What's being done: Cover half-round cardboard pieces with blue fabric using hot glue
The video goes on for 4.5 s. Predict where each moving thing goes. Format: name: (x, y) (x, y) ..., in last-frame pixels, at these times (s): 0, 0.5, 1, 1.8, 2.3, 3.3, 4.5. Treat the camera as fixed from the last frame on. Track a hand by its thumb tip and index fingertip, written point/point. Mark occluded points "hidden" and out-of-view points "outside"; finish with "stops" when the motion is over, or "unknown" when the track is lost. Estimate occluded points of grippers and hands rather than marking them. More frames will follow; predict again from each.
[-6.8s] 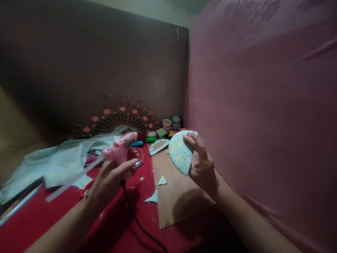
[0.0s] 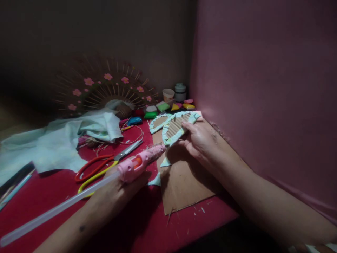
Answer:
pink hot glue gun: (138, 163) (131, 159) (139, 163) (132, 158) (135, 159) (133, 158) (123, 154)
half-round cardboard piece covered in blue fabric: (176, 127) (175, 129) (175, 128) (174, 130) (173, 131) (173, 131) (168, 134)
left hand: (153, 171)/(162, 149) (152, 168)/(158, 145) (155, 170)/(162, 148) (148, 165)/(155, 147) (151, 166)/(159, 147) (149, 165)/(156, 145) (144, 160)/(149, 140)
right hand: (181, 121)/(181, 119) (180, 122)/(178, 120) (180, 122)/(179, 119) (178, 124)/(178, 122) (177, 123)/(178, 123) (177, 123)/(176, 122) (172, 126)/(168, 125)

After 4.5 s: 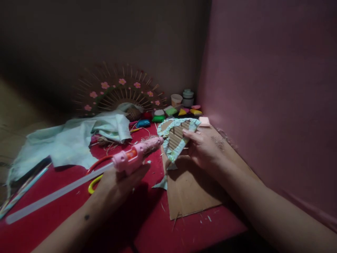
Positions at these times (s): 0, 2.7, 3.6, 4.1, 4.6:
half-round cardboard piece covered in blue fabric: (176, 138) (171, 146) stops
right hand: (181, 130)/(177, 128) (175, 139)/(170, 137) stops

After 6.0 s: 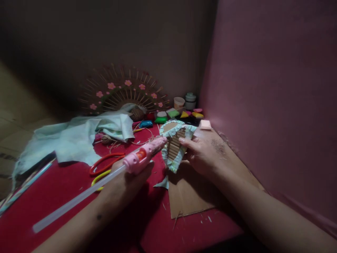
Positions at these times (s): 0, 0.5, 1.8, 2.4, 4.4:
pink hot glue gun: (143, 155) (137, 154) (146, 158) (144, 158) (139, 150)
left hand: (157, 161)/(162, 141) (156, 159)/(160, 140) (159, 161)/(164, 143) (160, 162)/(165, 142) (155, 164)/(153, 164)

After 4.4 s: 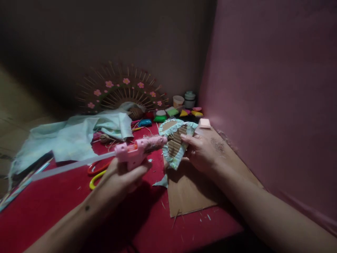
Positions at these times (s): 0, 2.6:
half-round cardboard piece covered in blue fabric: (176, 143) (172, 150)
left hand: (154, 163)/(152, 163) (155, 158)/(161, 141)
right hand: (180, 135)/(176, 134) (174, 145)/(170, 143)

